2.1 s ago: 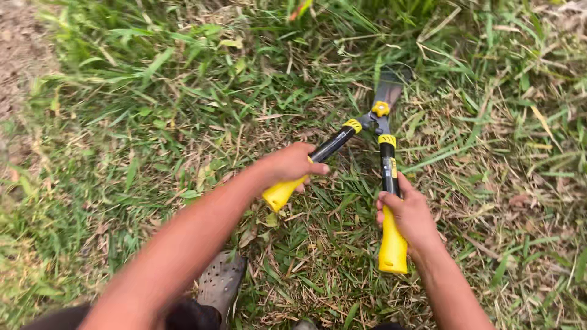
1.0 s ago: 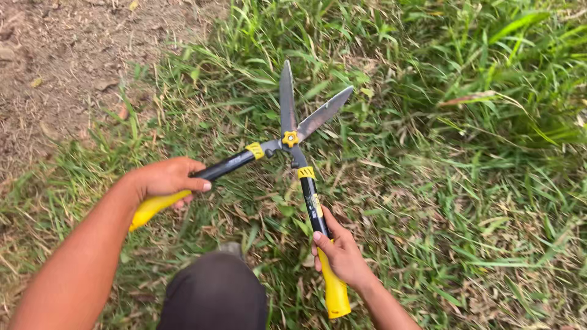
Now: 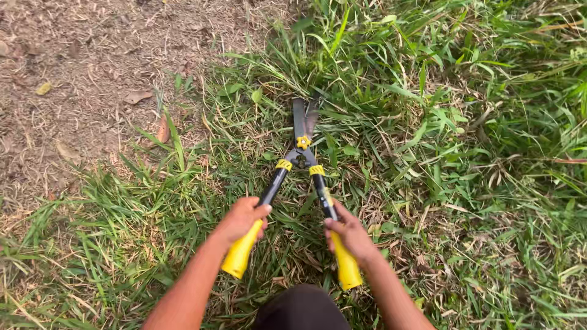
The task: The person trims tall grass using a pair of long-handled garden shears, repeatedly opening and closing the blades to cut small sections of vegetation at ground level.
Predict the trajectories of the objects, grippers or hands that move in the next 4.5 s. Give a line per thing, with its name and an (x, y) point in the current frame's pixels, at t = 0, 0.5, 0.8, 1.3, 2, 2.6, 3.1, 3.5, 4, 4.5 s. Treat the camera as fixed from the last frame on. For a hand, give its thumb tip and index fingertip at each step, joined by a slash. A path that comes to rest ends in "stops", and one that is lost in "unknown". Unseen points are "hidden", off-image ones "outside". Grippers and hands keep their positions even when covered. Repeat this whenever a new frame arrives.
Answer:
yellow and black garden shears: (304, 144) (295, 168) (304, 135) (308, 130) (313, 154) (330, 186) (340, 164) (321, 191) (377, 159) (368, 175)
left hand: (270, 207)/(266, 212) (254, 229)/(249, 230) (285, 211)/(278, 211) (290, 204)/(285, 205) (268, 218)/(263, 219) (263, 237)/(259, 235) (297, 225)/(293, 223) (256, 249)/(254, 245) (338, 227)/(334, 224) (304, 228)/(301, 225)
right hand: (328, 222)/(331, 196) (338, 235)/(338, 206) (315, 217)/(323, 190) (319, 209)/(327, 183) (354, 226)/(353, 201) (364, 269)/(363, 239) (350, 240)/(355, 216) (367, 271)/(364, 241) (366, 239)/(377, 216) (393, 261)/(394, 229)

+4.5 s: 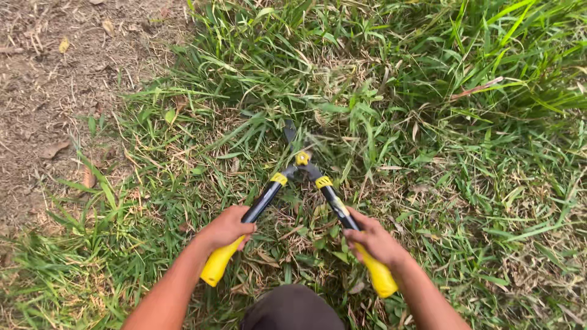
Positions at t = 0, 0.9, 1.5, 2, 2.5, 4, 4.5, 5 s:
yellow and black garden shears: (302, 160) (307, 199) (316, 174) (328, 153) (344, 219) (404, 148) (419, 138) (432, 150)
left hand: (256, 228)/(253, 226) (238, 264)/(235, 259) (261, 237)/(260, 233) (288, 233)/(288, 223) (270, 254)/(271, 250) (355, 210)/(353, 205) (362, 185)/(358, 181) (381, 210)/(373, 207)
right hand: (344, 234)/(342, 204) (385, 263)/(368, 233) (363, 248)/(360, 218) (339, 246)/(348, 215) (377, 304)/(379, 278) (383, 222)/(389, 203) (412, 210)/(413, 193) (400, 225)/(407, 206)

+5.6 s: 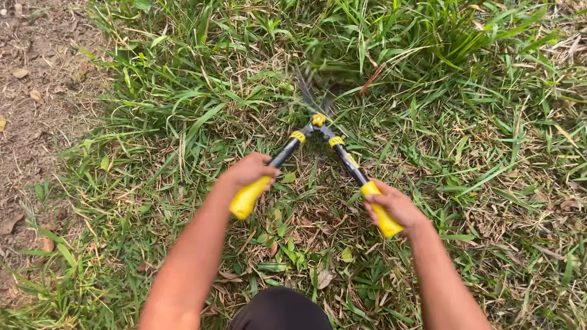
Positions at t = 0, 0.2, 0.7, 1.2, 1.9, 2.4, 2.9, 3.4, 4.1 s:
yellow and black garden shears: (318, 121) (312, 124) (315, 112) (308, 111) (316, 91) (297, 150) (294, 137) (333, 154) (348, 138)
left hand: (277, 174)/(275, 173) (301, 199)/(297, 194) (305, 184)/(301, 180) (273, 179)/(272, 177) (293, 171)/(288, 163) (244, 232)/(243, 223) (247, 214)/(246, 208) (252, 213)/(258, 204) (286, 205)/(287, 194)
right hand: (364, 197)/(359, 180) (328, 217)/(338, 191) (346, 202)/(350, 179) (347, 183)/(345, 164) (352, 172)/(355, 148) (370, 215)/(362, 187) (345, 213)/(344, 189) (390, 233)/(387, 230) (375, 225)/(377, 224)

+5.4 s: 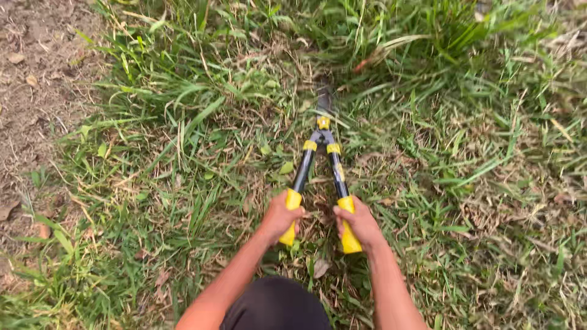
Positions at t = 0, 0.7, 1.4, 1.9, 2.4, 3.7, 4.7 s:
yellow and black garden shears: (323, 124) (239, 172) (225, 126) (201, 147) (192, 144) (165, 167) (173, 102)
left hand: (301, 209)/(295, 198) (187, 264)/(187, 257) (240, 219)/(233, 215) (191, 241)/(190, 234) (212, 230)/(207, 228) (175, 264)/(169, 261) (196, 185)/(193, 181)
right hand: (338, 213)/(344, 209) (327, 219)/(319, 206) (272, 208)/(273, 190) (271, 202)/(270, 193) (245, 212)/(248, 195) (247, 214)/(245, 192) (228, 163)/(231, 147)

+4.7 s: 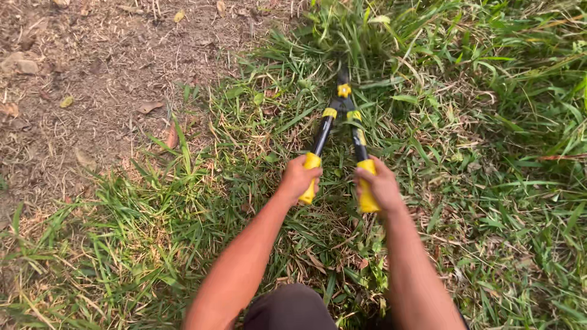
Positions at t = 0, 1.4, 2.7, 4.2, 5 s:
yellow and black garden shears: (344, 93) (369, 96) (355, 98) (392, 112) (400, 108)
left hand: (319, 175)/(316, 169) (335, 176)/(334, 168) (319, 163)/(310, 169) (336, 170)/(331, 169) (344, 166)/(338, 166)
right hand: (360, 172)/(364, 157) (375, 181)/(387, 169) (440, 156)/(426, 145) (470, 176)/(455, 164) (493, 165)/(472, 150)

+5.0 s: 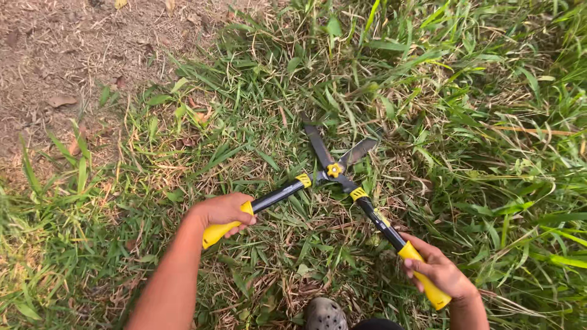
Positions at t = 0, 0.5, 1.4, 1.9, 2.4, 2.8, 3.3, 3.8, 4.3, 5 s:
yellow and black garden shears: (334, 171) (340, 173) (360, 210) (379, 204) (363, 221) (406, 193) (387, 202) (369, 141) (370, 106) (368, 103)
left hand: (255, 222)/(251, 218) (275, 242)/(271, 237) (269, 235)/(265, 231) (308, 234)/(302, 232) (277, 240)/(272, 235) (350, 258)/(343, 252) (298, 247)/(298, 236) (318, 218)/(313, 208) (329, 185)/(324, 177) (342, 180)/(338, 172)
right hand: (405, 261)/(396, 233) (385, 278)/(383, 250) (397, 323)/(398, 293) (402, 311)/(404, 289) outside/(394, 311) (379, 287)/(387, 270) (407, 317)/(409, 286) (368, 242)/(376, 216) (378, 201)/(382, 180) (374, 193)/(380, 175)

